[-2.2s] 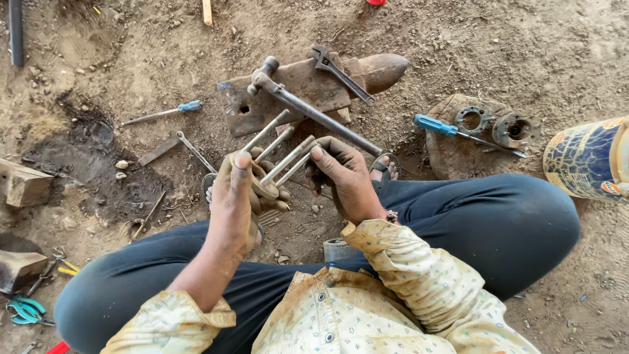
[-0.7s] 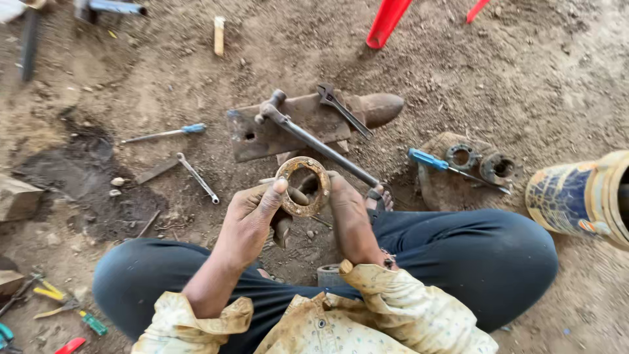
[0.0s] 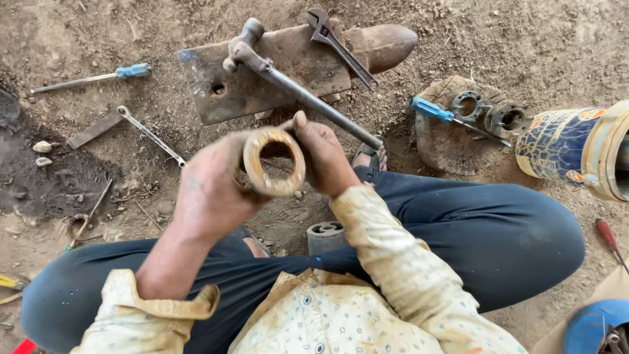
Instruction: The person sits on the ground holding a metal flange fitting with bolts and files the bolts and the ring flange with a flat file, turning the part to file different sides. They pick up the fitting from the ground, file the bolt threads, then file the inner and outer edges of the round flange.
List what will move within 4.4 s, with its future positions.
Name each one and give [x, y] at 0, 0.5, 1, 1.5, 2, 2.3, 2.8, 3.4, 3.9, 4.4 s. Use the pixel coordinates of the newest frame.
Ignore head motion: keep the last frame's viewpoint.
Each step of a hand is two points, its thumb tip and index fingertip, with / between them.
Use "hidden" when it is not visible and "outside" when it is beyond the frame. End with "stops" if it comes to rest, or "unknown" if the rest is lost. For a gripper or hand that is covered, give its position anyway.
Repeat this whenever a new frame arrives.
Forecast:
metal ring flange with long bolts: [273, 161] [162, 105] [172, 95] [193, 100] [204, 103] stops
thin orange flat file: [278, 166] [278, 166] [268, 160] [274, 126] [234, 131] [229, 129] [226, 139] [228, 150] [225, 138] [220, 140]
left hand: [282, 187]/[262, 135] [198, 122]/[143, 89] [201, 109]/[145, 71] [211, 122]/[171, 84] [165, 59]/[188, 96] [170, 69]/[188, 101] [170, 75]/[188, 108] [172, 77]/[190, 109] [166, 74]/[189, 104] [166, 72]/[184, 108]
right hand: [294, 114]/[266, 127] [264, 163]/[268, 153] [250, 156]/[251, 136] [269, 144]/[268, 140] [240, 140]/[242, 138] [232, 140]/[232, 142] [238, 147]/[239, 154] [236, 146]/[238, 153] [232, 144]/[235, 146] [232, 138]/[235, 140]

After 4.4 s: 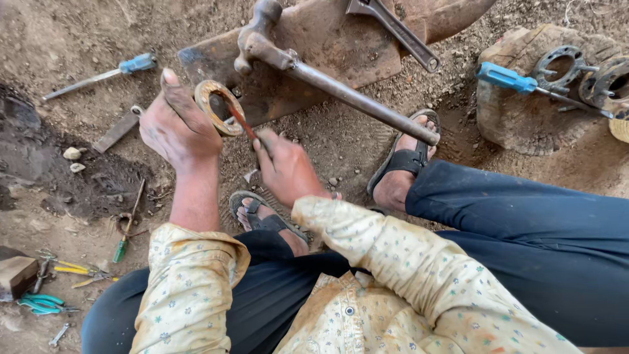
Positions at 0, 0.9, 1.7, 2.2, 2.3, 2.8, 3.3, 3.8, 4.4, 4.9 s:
metal ring flange with long bolts: [219, 108] [218, 106] [222, 110] [220, 105] [219, 106] [219, 104] [214, 102] [227, 109] [213, 112] [219, 124]
thin orange flat file: [243, 122] [242, 118] [243, 119] [240, 126] [242, 124] [240, 110] [240, 110] [252, 107] [249, 115] [245, 139]
left hand: [165, 76]/[196, 110] [169, 67]/[198, 96] [176, 81]/[203, 105] [170, 74]/[195, 101] [167, 74]/[195, 102] [167, 73]/[198, 103] [158, 59]/[187, 100] [210, 85]/[203, 68] [178, 89]/[190, 78] [183, 98]/[198, 103]
right hand: [255, 141]/[259, 142] [252, 127]/[258, 124] [251, 132]/[256, 129] [255, 134]/[258, 132] [253, 136]/[257, 136] [253, 128]/[257, 128] [244, 125]/[250, 125] [262, 121]/[266, 124] [257, 131]/[261, 130] [250, 142]/[256, 145]

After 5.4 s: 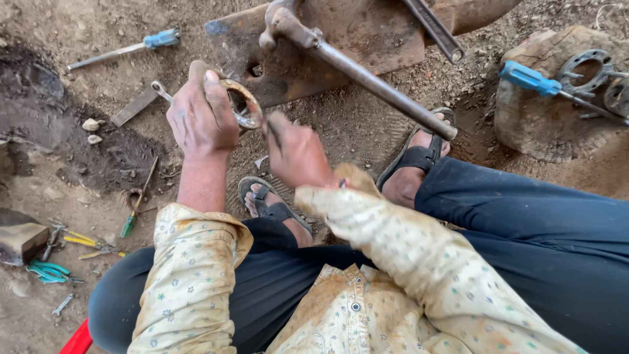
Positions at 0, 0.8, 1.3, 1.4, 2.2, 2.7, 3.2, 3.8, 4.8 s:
thin orange flat file: [266, 124] [257, 110] [258, 120] [256, 111] [258, 117] [258, 118] [257, 118] [253, 96] hidden
left hand: [208, 73]/[218, 79] [208, 71]/[214, 76] [210, 70]/[216, 77] [208, 71]/[216, 78] [215, 71]/[217, 80] [213, 71]/[213, 71] [212, 69]/[212, 74] [205, 61]/[210, 67] [198, 57]/[217, 63]
right hand: [265, 125]/[268, 128] [263, 120]/[267, 120] [268, 127]/[271, 126] [267, 128]/[271, 129] [267, 127]/[270, 128] [268, 130]/[271, 131] [273, 136]/[271, 125] [274, 127]/[272, 117] [270, 120]/[269, 118]

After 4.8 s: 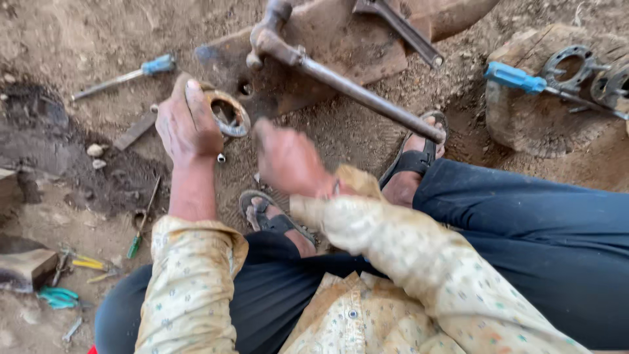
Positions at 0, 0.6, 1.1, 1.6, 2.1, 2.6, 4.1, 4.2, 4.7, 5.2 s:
metal ring flange with long bolts: [226, 114] [222, 111] [218, 110] [207, 112] [213, 113] [219, 121] [215, 119] stops
thin orange flat file: hidden [245, 117] [277, 90] [246, 120] [240, 121] [239, 119] [240, 130] [245, 121] [238, 113] [240, 113]
left hand: [190, 82]/[209, 86] [184, 85]/[183, 85] [242, 136]/[193, 68] [207, 115]/[192, 93] [209, 107]/[200, 99] [226, 129]/[209, 115] [209, 115]/[210, 106] [208, 115]/[209, 104] [212, 112]/[209, 101] [214, 112]/[207, 102]
right hand: [263, 136]/[262, 134] [257, 129]/[264, 128] [281, 104]/[284, 106] [256, 134]/[259, 131] [255, 130]/[258, 129] [263, 140]/[259, 131] [261, 134]/[259, 133] [260, 134]/[259, 133] [255, 136]/[255, 133] [251, 134]/[256, 135]

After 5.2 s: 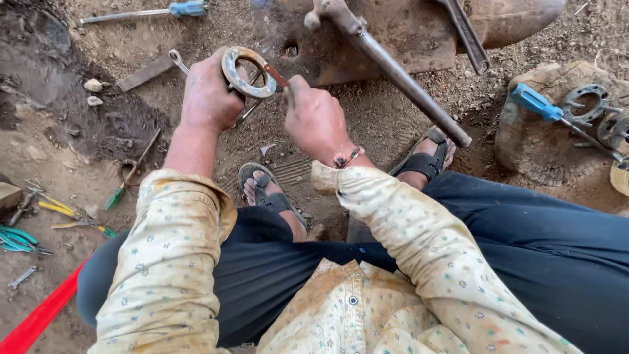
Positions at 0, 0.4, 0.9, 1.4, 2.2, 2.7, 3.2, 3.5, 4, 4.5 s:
metal ring flange with long bolts: [249, 73] [256, 71] [255, 74] [259, 85] [258, 78] [261, 76] stops
thin orange flat file: [278, 78] [287, 86] [283, 80] [275, 103] [286, 92] [284, 92] [284, 81] [285, 75] [280, 85] [283, 82]
left hand: [249, 71]/[243, 59] [249, 72]/[244, 54] [264, 109]/[236, 58] [278, 97]/[239, 68] [271, 95]/[237, 68] [269, 94]/[240, 64] [268, 92]/[238, 62] [269, 94]/[239, 62] [264, 94]/[239, 62] [261, 95]/[240, 62]
right hand: [284, 101]/[288, 104] [294, 101]/[301, 105] [289, 94]/[297, 102] [294, 114]/[298, 115] [300, 109]/[300, 105] [304, 107]/[302, 100] [298, 109]/[301, 106] [301, 109]/[299, 92] [293, 101]/[294, 102] [296, 101]/[297, 107]

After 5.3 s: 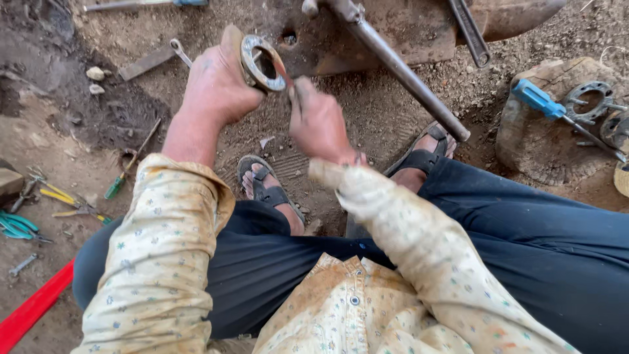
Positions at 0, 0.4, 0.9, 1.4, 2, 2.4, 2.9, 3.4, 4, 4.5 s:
metal ring flange with long bolts: [263, 63] [263, 63] [263, 62] [258, 54] [262, 65] [268, 76] [266, 76] [264, 71] stops
thin orange flat file: [282, 72] [281, 68] [285, 73] [308, 71] [287, 73] [283, 89] [285, 80] [286, 74] [287, 83] [286, 91]
left hand: [252, 87]/[236, 47] [257, 84]/[237, 46] [258, 82]/[235, 34] [247, 70]/[230, 33] [249, 84]/[235, 47] [280, 91]/[249, 52] [279, 88]/[246, 65] [281, 86]/[244, 61] stops
right hand: [293, 92]/[299, 97] [292, 92]/[296, 94] [299, 103]/[296, 93] [314, 88]/[318, 87] [297, 91]/[302, 96] [294, 102]/[299, 110] [295, 104]/[300, 110] [297, 98]/[300, 104] [293, 94]/[299, 96] [295, 99]/[300, 108]

